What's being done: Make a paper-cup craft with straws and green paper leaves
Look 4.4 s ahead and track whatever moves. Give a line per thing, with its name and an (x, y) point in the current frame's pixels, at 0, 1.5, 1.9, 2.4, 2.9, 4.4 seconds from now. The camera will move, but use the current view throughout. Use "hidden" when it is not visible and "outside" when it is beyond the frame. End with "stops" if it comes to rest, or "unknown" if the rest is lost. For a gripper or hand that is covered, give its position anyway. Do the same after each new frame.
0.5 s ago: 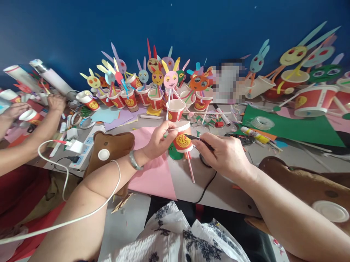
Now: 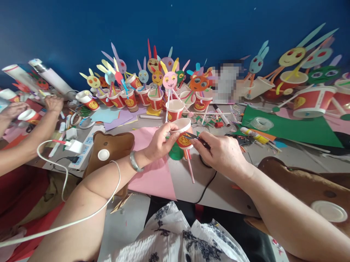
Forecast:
red paper cup with gold emblem: (183, 135) (187, 142) (188, 142) (187, 142) (183, 142) (184, 148)

